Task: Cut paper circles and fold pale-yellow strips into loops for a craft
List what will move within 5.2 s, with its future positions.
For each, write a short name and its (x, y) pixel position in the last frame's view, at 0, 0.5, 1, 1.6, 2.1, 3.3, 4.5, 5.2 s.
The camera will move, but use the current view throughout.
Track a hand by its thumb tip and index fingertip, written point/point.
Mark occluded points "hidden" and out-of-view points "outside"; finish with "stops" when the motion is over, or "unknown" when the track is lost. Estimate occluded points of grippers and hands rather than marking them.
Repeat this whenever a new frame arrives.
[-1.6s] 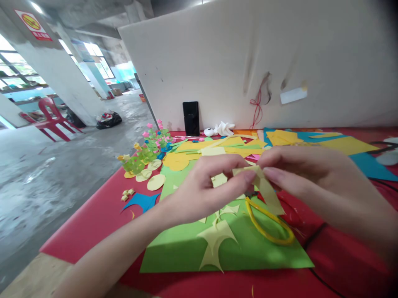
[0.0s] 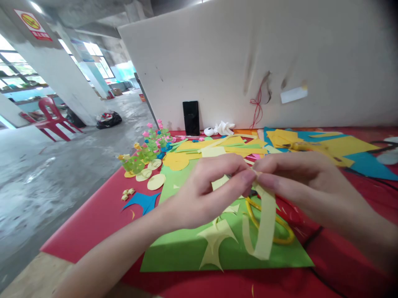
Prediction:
pale-yellow paper strip: (267, 203) (264, 200) (262, 195) (284, 206) (290, 206) (291, 209) (281, 198) (279, 193)
left hand: (255, 176)/(248, 200) (251, 167)/(242, 197) (259, 178)/(252, 192) (262, 180)/(254, 183) (265, 179)/(255, 181) (264, 187)/(261, 183) (270, 194)/(292, 184) (260, 184)/(267, 180)
right hand: (248, 183)/(258, 197) (249, 179)/(262, 192) (265, 153)/(265, 190) (258, 183)/(283, 206) (262, 181)/(287, 202) (264, 181)/(279, 200) unknown

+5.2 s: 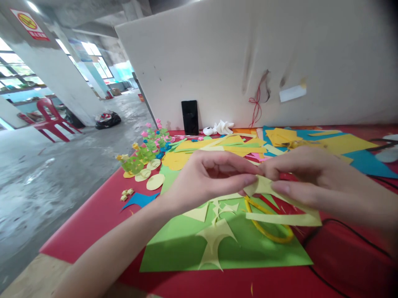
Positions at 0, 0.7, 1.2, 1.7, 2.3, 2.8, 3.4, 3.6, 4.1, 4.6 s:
pale-yellow paper strip: (277, 191) (280, 200) (284, 204) (267, 192) (262, 185) (248, 181) (254, 179) (252, 179) (211, 141) (210, 153)
left hand: (258, 182)/(265, 178) (257, 174)/(258, 182) (257, 176)/(257, 182) (239, 158)/(247, 155) (253, 163)/(252, 178) (252, 166)/(241, 184) (238, 161)/(249, 170) (252, 183)/(250, 158) (241, 150)/(242, 157) (248, 156)/(244, 163)
right hand: (268, 182)/(297, 198) (260, 182)/(286, 192) (248, 183)/(267, 196) (244, 175)/(250, 179) (251, 161)/(252, 168) (250, 163)/(257, 176) (253, 160)/(260, 177) (251, 159)/(256, 174) (246, 165)/(245, 173) (239, 171)/(252, 188)

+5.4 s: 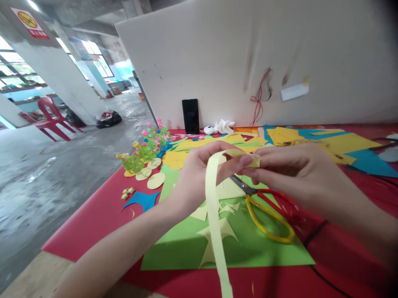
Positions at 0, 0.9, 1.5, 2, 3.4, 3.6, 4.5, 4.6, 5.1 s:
pale-yellow paper strip: (213, 167) (214, 167) (235, 160) (247, 125) (258, 152) (255, 148) (252, 150) (252, 152) (250, 160)
left hand: (254, 159)/(249, 162) (254, 162)/(251, 165) (246, 162)/(266, 155) (254, 165)/(264, 156) (251, 164)/(249, 181) (248, 156)/(245, 178) (247, 162)/(244, 186) (243, 153)/(242, 186) (251, 169)/(239, 187)
right hand: (242, 172)/(263, 192) (243, 175)/(247, 183) (261, 162)/(280, 189) (257, 164)/(265, 187) (249, 167)/(254, 176) (252, 160)/(254, 169) (264, 166)/(263, 176) (261, 165)/(263, 174) (252, 184)/(258, 184)

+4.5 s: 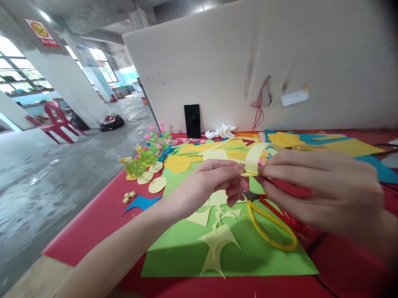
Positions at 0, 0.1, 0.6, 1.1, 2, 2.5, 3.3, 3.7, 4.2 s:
pale-yellow paper strip: (253, 157) (254, 159) (251, 167) (248, 171) (243, 153) (235, 150) (208, 111) (248, 106) (249, 152)
left hand: (249, 168)/(246, 193) (244, 160)/(244, 192) (252, 175)/(241, 193) (245, 165)/(233, 193) (253, 164)/(251, 169) (252, 167)/(250, 162) (249, 167)/(258, 175) (259, 178)/(253, 183) (259, 181)/(253, 176)
right hand: (265, 173)/(264, 183) (262, 172)/(264, 181) (254, 190)/(259, 191) (249, 198)/(255, 199) (255, 180)/(250, 189) (254, 171)/(253, 178) (253, 169)/(262, 187) (258, 164)/(265, 184) (254, 168)/(268, 190)

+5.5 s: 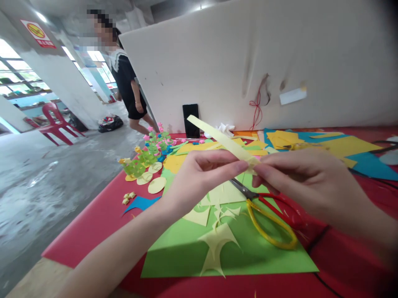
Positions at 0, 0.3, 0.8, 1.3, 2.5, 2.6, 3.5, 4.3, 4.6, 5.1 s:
pale-yellow paper strip: (229, 144) (224, 143) (219, 138) (244, 208) (236, 125) (242, 125) (226, 133) (265, 208) (276, 191) (254, 144)
left hand: (249, 164)/(255, 167) (249, 169)/(254, 171) (249, 172)/(258, 169) (251, 172)/(262, 162) (254, 174)/(247, 177) (253, 174)/(249, 170) (245, 160)/(256, 167) (251, 173)/(267, 163) (250, 170)/(266, 164) (253, 173)/(251, 175)
right hand: (252, 166)/(256, 189) (253, 171)/(256, 191) (252, 172)/(259, 190) (253, 167)/(268, 188) (251, 166)/(256, 182) (251, 166)/(260, 183) (252, 168)/(258, 186) (256, 170)/(267, 194) (256, 163)/(270, 192) (254, 165)/(260, 181)

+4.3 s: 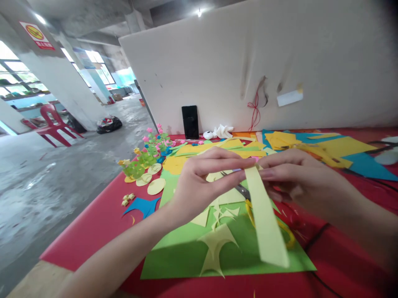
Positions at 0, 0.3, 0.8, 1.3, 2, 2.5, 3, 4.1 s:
pale-yellow paper strip: (262, 207) (273, 191) (251, 146) (268, 156) (249, 156) (244, 156) (254, 180) (250, 159)
left hand: (249, 174)/(264, 164) (248, 171)/(263, 165) (251, 174)/(248, 176) (251, 172)/(254, 160) (244, 166)/(254, 168) (253, 171)/(249, 176) (246, 175)/(261, 164) (250, 168)/(245, 169)
right hand: (254, 171)/(264, 194) (254, 164)/(267, 192) (252, 165)/(258, 181) (250, 165)/(257, 182) (253, 163)/(258, 177) (257, 167)/(258, 183) (257, 168)/(266, 187) (252, 168)/(265, 189)

